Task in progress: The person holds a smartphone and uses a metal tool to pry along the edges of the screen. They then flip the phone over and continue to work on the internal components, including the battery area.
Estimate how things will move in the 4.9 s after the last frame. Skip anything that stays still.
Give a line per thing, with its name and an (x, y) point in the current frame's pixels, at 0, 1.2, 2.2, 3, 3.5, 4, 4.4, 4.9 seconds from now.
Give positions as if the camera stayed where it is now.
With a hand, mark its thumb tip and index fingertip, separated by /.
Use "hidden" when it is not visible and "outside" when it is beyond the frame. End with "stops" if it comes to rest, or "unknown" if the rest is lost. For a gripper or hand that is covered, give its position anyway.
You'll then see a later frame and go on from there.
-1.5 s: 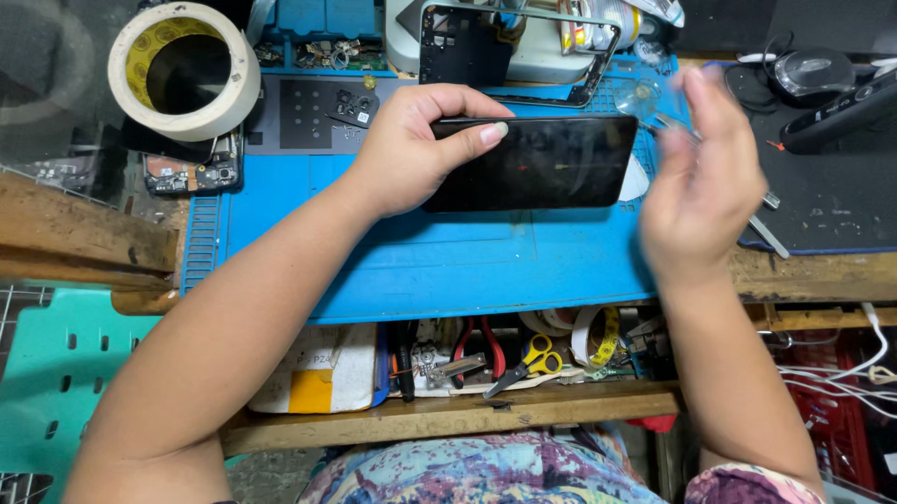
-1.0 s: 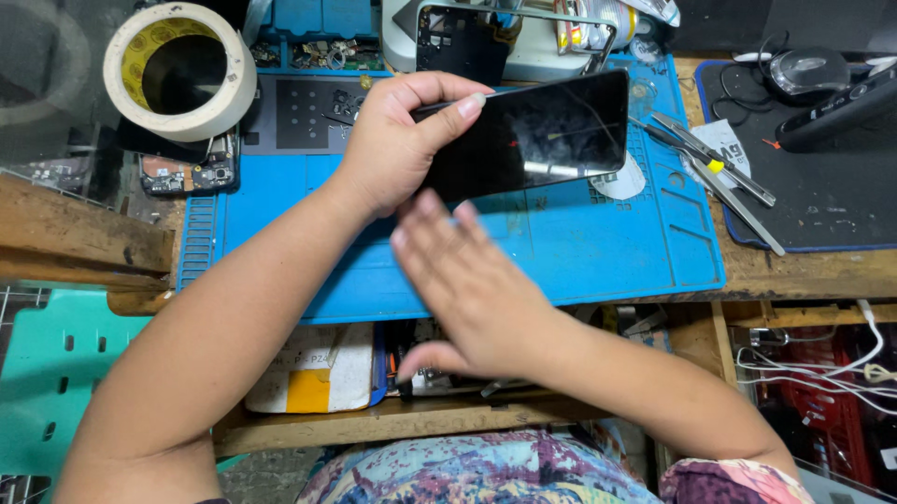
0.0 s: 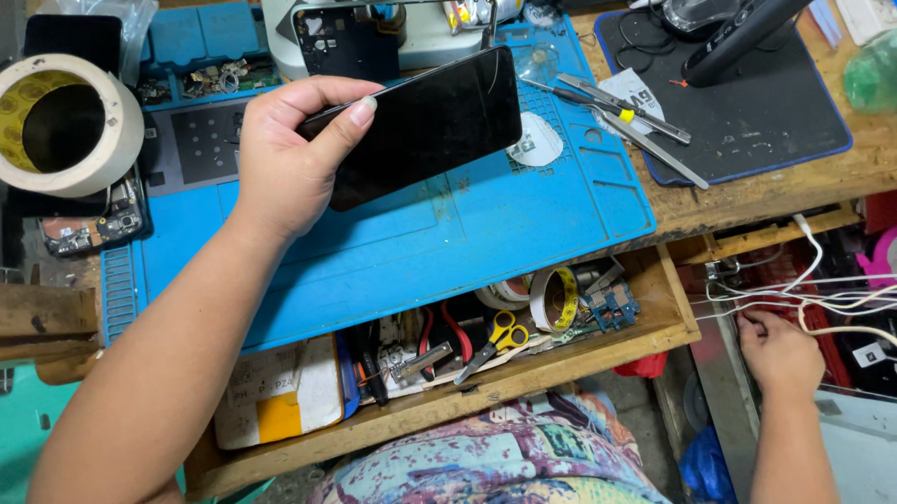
black smartphone: (421, 129) (417, 144) (420, 175) (418, 176) (417, 169) (412, 164) (404, 150) (405, 143)
white charging cable: (799, 297) (822, 233) (730, 315) (701, 288) (691, 253) (691, 235) (659, 232) (659, 232)
left hand: (372, 109)/(378, 97) (374, 124)/(382, 109) (365, 144)/(377, 132) (363, 146)/(374, 133) (362, 143)/(374, 130) (361, 136)/(371, 125) (365, 129)/(372, 118) (374, 142)/(378, 124)
right hand: (745, 316)/(753, 317) (794, 235)/(805, 232) (581, 196)/(590, 177) (547, 181)/(552, 166) (537, 171)/(541, 155) (525, 162)/(530, 153) (516, 112)/(534, 42) (462, 149)/(466, 88)

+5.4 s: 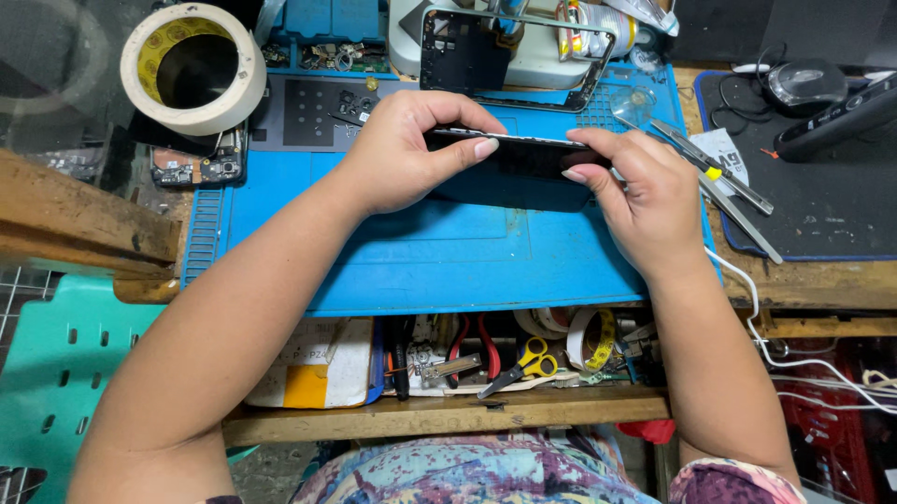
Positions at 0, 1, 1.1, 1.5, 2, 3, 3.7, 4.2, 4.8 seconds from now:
left hand: (490, 149)/(495, 134) (488, 158)/(495, 135) (488, 157)/(495, 134) (487, 154)/(495, 135) (446, 82)/(495, 135) (428, 74)/(497, 136) (433, 77)/(499, 141) stops

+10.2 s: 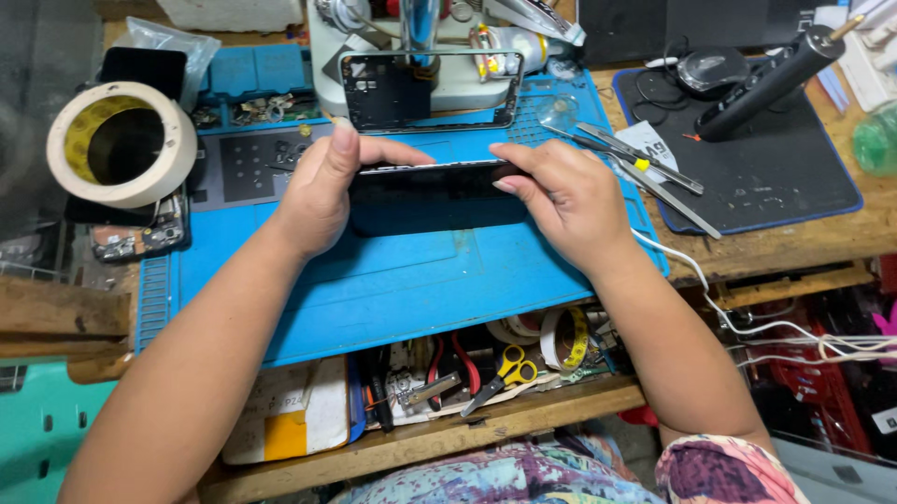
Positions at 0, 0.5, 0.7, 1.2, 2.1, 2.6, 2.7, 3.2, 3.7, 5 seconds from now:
black smartphone: (435, 183) (431, 183) (431, 184) (434, 182) (437, 183) (440, 183) (440, 183) (449, 187) (455, 188) (456, 190)
white charging cable: (699, 277) (699, 277) (699, 277) (699, 277) (699, 277) (699, 277) (699, 277) (559, 199) (560, 200) (555, 195)
left hand: (345, 128)/(426, 167) (342, 123)/(424, 167) (343, 124)/(427, 167) (346, 124)/(429, 167) (374, 141)/(428, 169) (417, 187)/(425, 171) (419, 191)/(429, 167) (421, 191)/(429, 169) (426, 196)/(434, 174) (428, 197)/(435, 174)

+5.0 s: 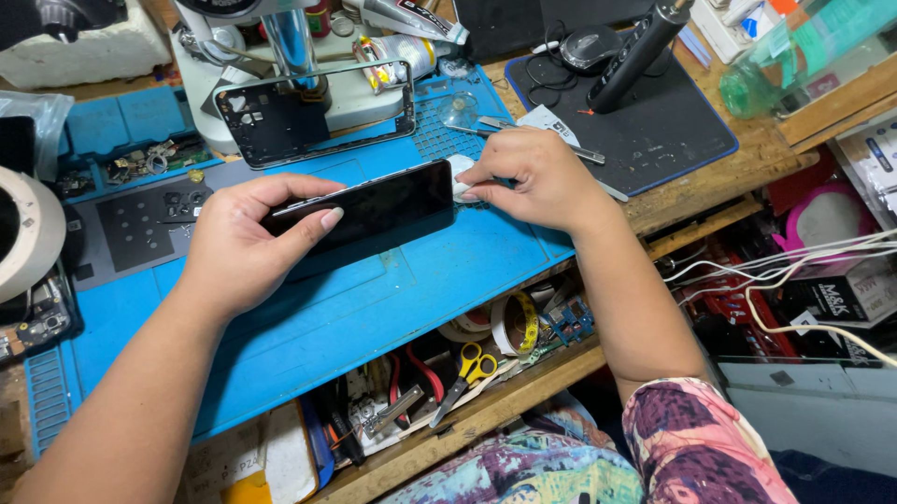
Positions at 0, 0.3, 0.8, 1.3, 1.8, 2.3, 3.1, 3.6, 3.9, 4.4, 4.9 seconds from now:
black smartphone: (364, 207) (367, 209) (366, 207) (367, 203) (372, 206) (368, 200) (374, 206) (376, 206) (377, 207) (387, 222) (370, 227)
white charging cable: (465, 190) (465, 190) (463, 193) (459, 192) (504, 227) stops
curved metal tweezers: (611, 189) (611, 189) (611, 189) (611, 189) (611, 189) (611, 189) (553, 165) (519, 150) (524, 154) (541, 124) (430, 200)
left hand: (337, 220)/(339, 195) (342, 229)/(340, 196) (340, 224)/(337, 199) (342, 224)/(336, 197) (345, 221)/(340, 197) (344, 224)/(346, 200) (347, 235)/(355, 211) (348, 236)/(355, 216) (348, 236)/(358, 215) (353, 252)/(358, 228) (350, 255)/(357, 230)
right hand: (471, 197)/(468, 181) (469, 196)/(468, 184) (468, 198)/(462, 187) (467, 202)/(461, 180) (463, 150)/(453, 134) (428, 196)/(425, 169) (468, 170)/(470, 126) (526, 155)/(529, 138) (535, 165)/(535, 146) (539, 128)/(543, 117) (456, 202)/(425, 194)

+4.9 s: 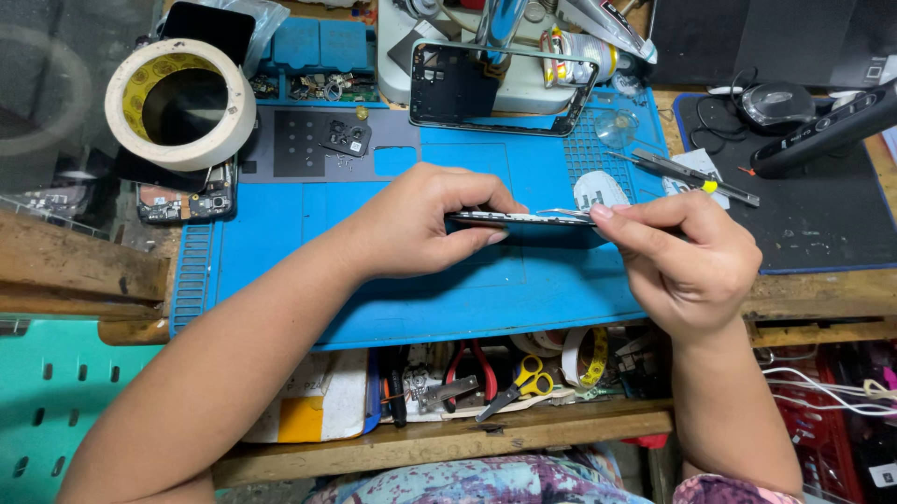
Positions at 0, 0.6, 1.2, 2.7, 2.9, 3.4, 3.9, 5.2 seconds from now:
black smartphone: (527, 220) (523, 220) (521, 218) (530, 202) (526, 202) (513, 209) stops
curved metal tweezers: (600, 216) (593, 216) (589, 217) (753, 126) (726, 138) (700, 153) (636, 170) (615, 174)
left hand: (496, 240)/(513, 218) (496, 238)/(512, 217) (496, 240)/(513, 218) (491, 222)/(505, 204) (485, 220)/(498, 201) (481, 209)/(488, 190) stops
right hand: (621, 226)/(603, 209) (613, 229)/(592, 213) (609, 230)/(588, 214) (737, 136)/(754, 121) (721, 132)/(735, 119) (700, 156)/(711, 142) (635, 174)/(639, 157) (617, 179)/(619, 168)

